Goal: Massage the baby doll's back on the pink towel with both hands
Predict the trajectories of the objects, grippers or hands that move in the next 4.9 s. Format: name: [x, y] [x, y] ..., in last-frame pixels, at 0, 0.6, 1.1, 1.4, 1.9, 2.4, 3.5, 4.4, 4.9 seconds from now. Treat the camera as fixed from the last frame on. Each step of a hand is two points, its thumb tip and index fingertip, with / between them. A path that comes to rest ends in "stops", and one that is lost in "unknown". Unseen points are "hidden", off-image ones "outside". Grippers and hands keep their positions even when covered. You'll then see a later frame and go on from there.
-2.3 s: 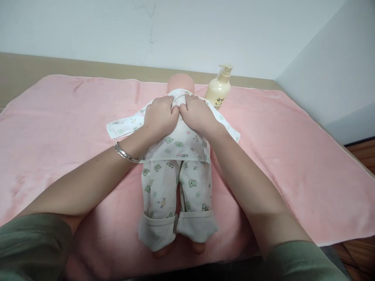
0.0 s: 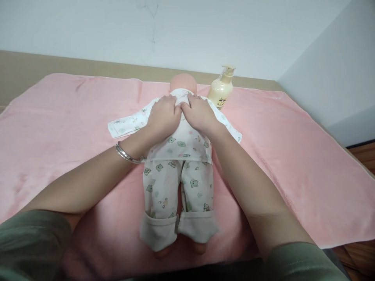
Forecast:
left hand: [177, 105]/[182, 106] [175, 105]/[182, 101] [174, 105]/[180, 97] [172, 104]/[180, 98] [172, 105]/[181, 100] [171, 107]/[181, 101] [172, 107]/[180, 99] [185, 111]/[185, 99] [184, 67]/[201, 69]

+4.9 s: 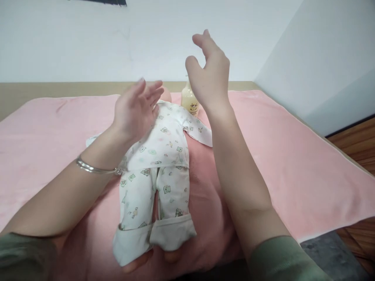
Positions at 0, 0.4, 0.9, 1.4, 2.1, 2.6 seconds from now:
left hand: [141, 82]/[162, 81] [168, 48]/[183, 64] [148, 65]/[170, 71] [164, 69]/[176, 79] [136, 52]/[167, 59] [12, 13]/outside
right hand: [190, 58]/[186, 37] [181, 78]/[184, 66] [185, 79]/[184, 78] [198, 81]/[192, 81] [198, 83]/[190, 82] [193, 92]/[196, 74]

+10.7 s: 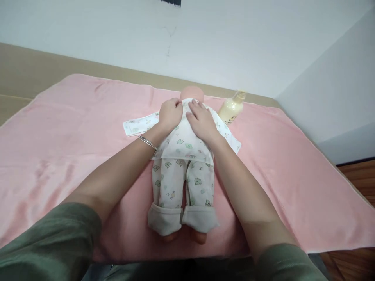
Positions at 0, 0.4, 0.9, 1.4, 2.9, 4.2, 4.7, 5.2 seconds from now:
left hand: [178, 104]/[184, 106] [177, 106]/[183, 107] [177, 106]/[183, 107] [177, 105]/[184, 106] [187, 115]/[185, 105] [190, 116]/[191, 106] [189, 115]/[187, 106] [182, 110]/[184, 104]
right hand: [189, 112]/[188, 103] [180, 124]/[182, 108] [185, 117]/[191, 106] [192, 112]/[196, 103] [191, 113]/[192, 107] [195, 108]/[197, 110] [196, 111]/[195, 110] [191, 115]/[193, 108]

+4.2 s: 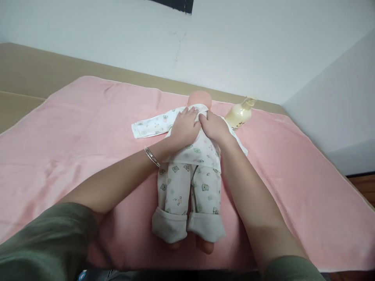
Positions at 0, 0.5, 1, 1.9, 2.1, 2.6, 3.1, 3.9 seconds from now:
left hand: [196, 121]/[198, 111] [196, 120]/[194, 111] [188, 115]/[191, 109] [188, 117]/[192, 109] [190, 119]/[192, 110] [190, 116]/[188, 109] [192, 114]/[189, 109] [192, 115]/[192, 111]
right hand: [202, 113]/[203, 115] [203, 116]/[202, 115] [198, 120]/[200, 113] [197, 118]/[203, 108] [197, 118]/[202, 107] [195, 123]/[197, 113] [198, 122]/[198, 122] [201, 126]/[197, 126]

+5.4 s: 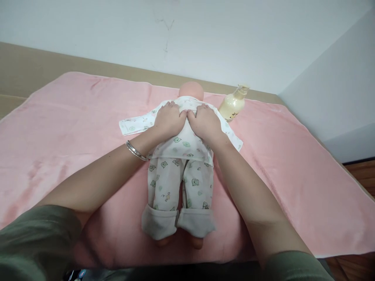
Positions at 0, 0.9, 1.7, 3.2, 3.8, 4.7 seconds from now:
right hand: [191, 108]/[195, 111] [190, 112]/[193, 118] [194, 110]/[193, 114] [191, 104]/[193, 116] [189, 113]/[190, 125] [186, 110]/[191, 123]

